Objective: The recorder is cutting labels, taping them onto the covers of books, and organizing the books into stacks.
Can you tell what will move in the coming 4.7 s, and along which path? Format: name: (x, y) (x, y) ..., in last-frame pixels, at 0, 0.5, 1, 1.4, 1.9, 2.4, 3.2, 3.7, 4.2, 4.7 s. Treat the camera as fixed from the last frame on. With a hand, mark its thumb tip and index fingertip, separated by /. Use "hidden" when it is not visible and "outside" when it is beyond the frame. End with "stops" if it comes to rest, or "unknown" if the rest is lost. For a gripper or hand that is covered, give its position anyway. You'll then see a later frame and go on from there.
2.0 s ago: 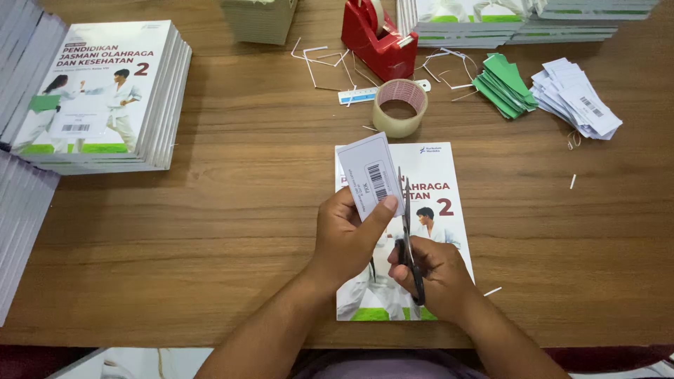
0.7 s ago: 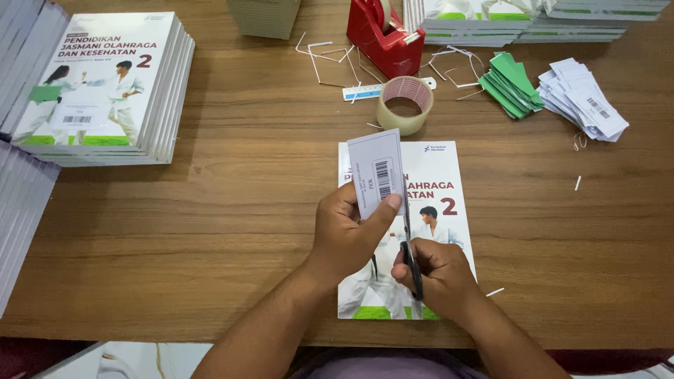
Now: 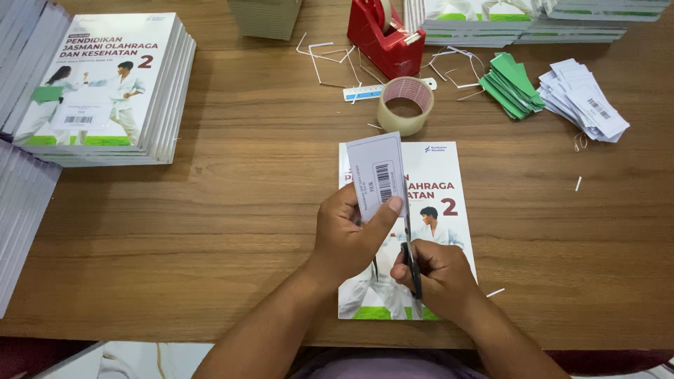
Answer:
white barcode label: (377, 176) (381, 188) (404, 205) (402, 204) (397, 206) (381, 218) (396, 231) (393, 228) (382, 218) (393, 218)
black-handled scissors: (409, 240) (409, 242) (422, 243) (421, 241) (418, 241) (407, 245) (419, 242) (417, 241) (417, 233) (447, 205)
left hand: (392, 207)/(390, 209) (393, 204)/(390, 214) (409, 220)/(410, 222) (407, 220)/(406, 220) (402, 222)/(398, 220) (391, 205)/(388, 213) (409, 222)/(404, 224) (405, 218)/(401, 223) (395, 209)/(392, 212) (409, 205)/(399, 220)
right hand: (391, 271)/(400, 275) (390, 275)/(400, 277) (404, 270)/(402, 264) (399, 270)/(404, 269) (397, 272)/(401, 271) (389, 279)/(404, 280) (399, 274)/(401, 273) (398, 276)/(410, 279) (401, 270)/(409, 270) (446, 251)/(483, 205)

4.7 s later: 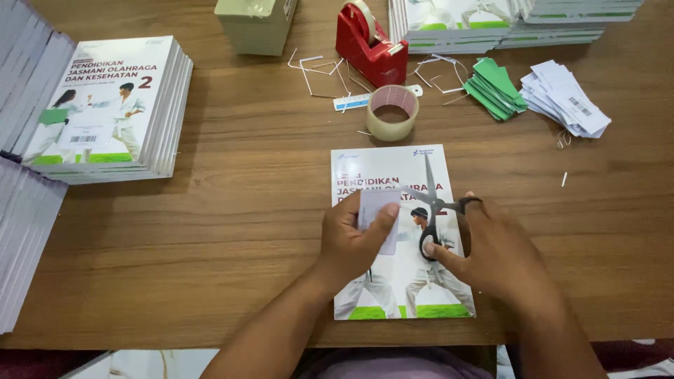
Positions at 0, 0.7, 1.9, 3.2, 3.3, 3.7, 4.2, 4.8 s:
white barcode label: (379, 220) (395, 223) (378, 215) (375, 190) (369, 197) (326, 180) (328, 186) (329, 186)
black-handled scissors: (435, 204) (420, 205) (426, 198) (439, 157) (440, 157) (388, 193) (373, 203) (372, 205)
left hand: (394, 206)/(386, 221) (406, 222)/(400, 224) (385, 216)/(389, 193) (397, 265)/(377, 163) (409, 214)/(398, 201) (353, 174)/(345, 175) (364, 185)/(354, 184) (362, 185)/(355, 188)
right hand: (436, 249)/(471, 203) (400, 245)/(411, 227) (430, 237)/(457, 212) (404, 183)/(418, 177) (403, 186)/(415, 178) (371, 226)/(373, 209) (366, 228)/(361, 224) (364, 230)/(360, 235)

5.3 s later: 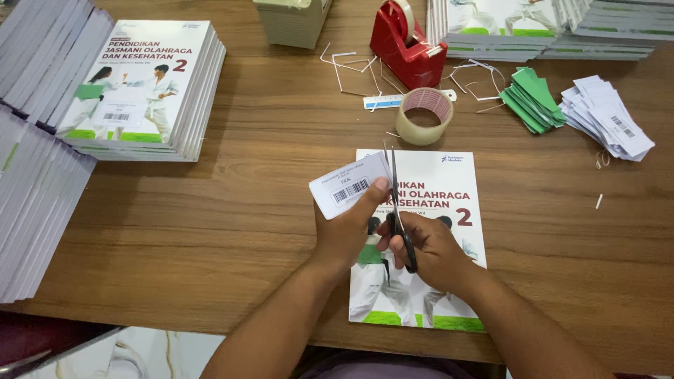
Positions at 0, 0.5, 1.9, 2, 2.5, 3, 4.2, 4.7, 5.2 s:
white barcode label: (350, 184) (347, 180) (343, 182) (343, 182) (353, 185) (351, 182) (351, 182) (394, 195) (424, 244)
black-handled scissors: (396, 208) (394, 209) (414, 195) (418, 196) (406, 207) (406, 207) (416, 199) (475, 147) (501, 151)
left hand: (383, 179)/(376, 184) (381, 184)/(373, 182) (380, 188)/(376, 185) (370, 183)/(371, 185) (378, 183)/(375, 193) (374, 183)/(373, 190) (375, 177)/(375, 191) (399, 218)/(398, 218) (414, 212)/(406, 171)
right hand: (390, 236)/(383, 241) (389, 237)/(386, 244) (400, 219)/(405, 230) (407, 222)/(410, 227) (400, 231)/(405, 244) (400, 234)/(406, 246) (405, 229)/(406, 239) (454, 199)/(474, 168) (514, 186)/(532, 161)

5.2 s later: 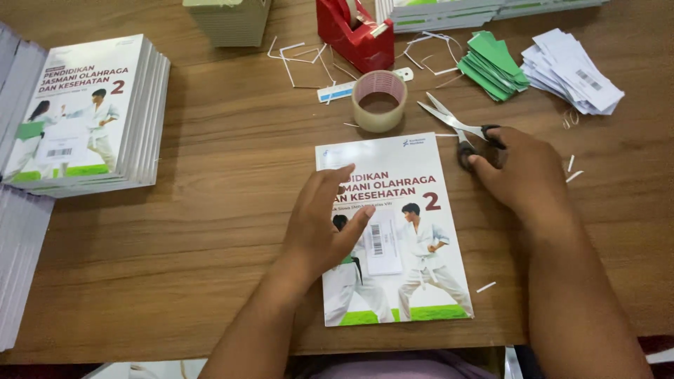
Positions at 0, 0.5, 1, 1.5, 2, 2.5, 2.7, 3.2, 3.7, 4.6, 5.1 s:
white barcode label: (382, 240) (385, 244) (387, 274) (384, 296) (379, 290) (383, 284) (382, 283) (381, 286) (383, 293) stops
roll of clear packing tape: (379, 101) (379, 101) (379, 101) (379, 101) (379, 101) (379, 101) (379, 101) (379, 101) (379, 101) (407, 133) (435, 341)
left hand: (369, 208)/(353, 168) (380, 307)/(369, 244) (375, 334)/(354, 254) (369, 335)/(357, 289) (369, 328)/(356, 274) (365, 310)/(353, 253) (368, 311)/(358, 264) (366, 310)/(356, 267) (367, 314)/(355, 266) (351, 304)/(328, 251) outside/(403, 355)
right hand: (476, 164)/(492, 134) (380, 242)/(391, 222) (421, 301)/(397, 293) (404, 309)/(396, 266) (400, 315)/(398, 270) (401, 309)/(402, 263) (401, 307)/(401, 264) (401, 310)/(400, 265) (403, 321)/(404, 252) (427, 170)/(426, 149) outside/(449, 364)

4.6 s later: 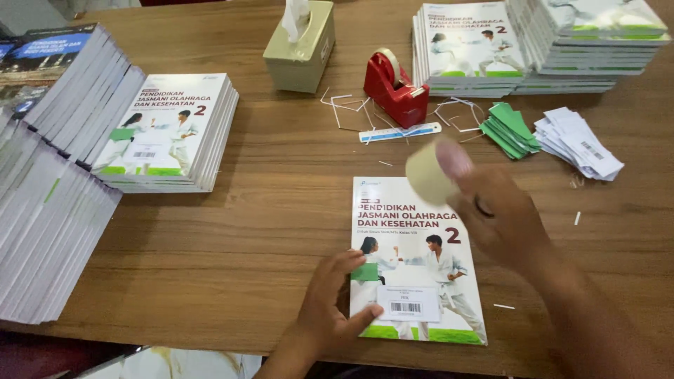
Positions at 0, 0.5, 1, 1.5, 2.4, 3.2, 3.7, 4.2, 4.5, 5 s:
roll of clear packing tape: (439, 171) (456, 356) outside (473, 356) (474, 313) hidden hidden hidden hidden hidden
left hand: (381, 311)/(364, 261) outside/(430, 348) outside (387, 346)/(385, 342) (378, 310)/(375, 313) (375, 304)/(358, 273) (377, 307)/(364, 292) (377, 307)/(364, 289) (379, 307)/(368, 288) (378, 305)/(376, 306)
right hand: (456, 201)/(456, 183) outside unknown

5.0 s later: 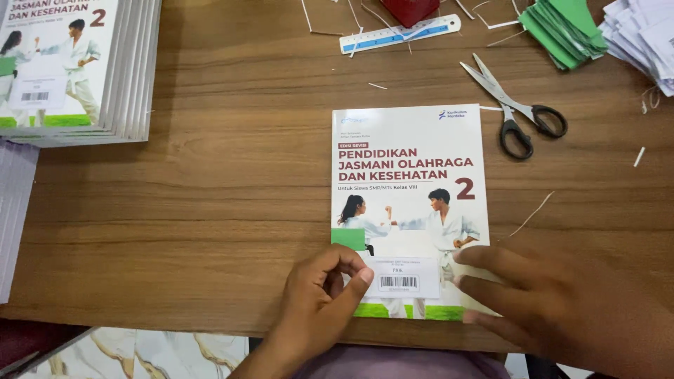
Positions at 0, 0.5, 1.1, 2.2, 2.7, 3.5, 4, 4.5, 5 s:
left hand: (367, 277)/(365, 279) (365, 275)/(363, 279) (363, 273)/(362, 276) (368, 278)/(357, 247) (368, 279)/(357, 255) (369, 279)/(355, 268) (370, 280)/(357, 265) (372, 281)/(359, 271) (373, 280)/(361, 275)
right hand: (476, 321)/(464, 282) (473, 321)/(459, 288) (476, 315)/(466, 289) (485, 317)/(469, 298) (482, 324)/(461, 294) (477, 328)/(463, 298) (476, 332)/(464, 301) (463, 319)/(462, 305) (456, 316)/(454, 296)

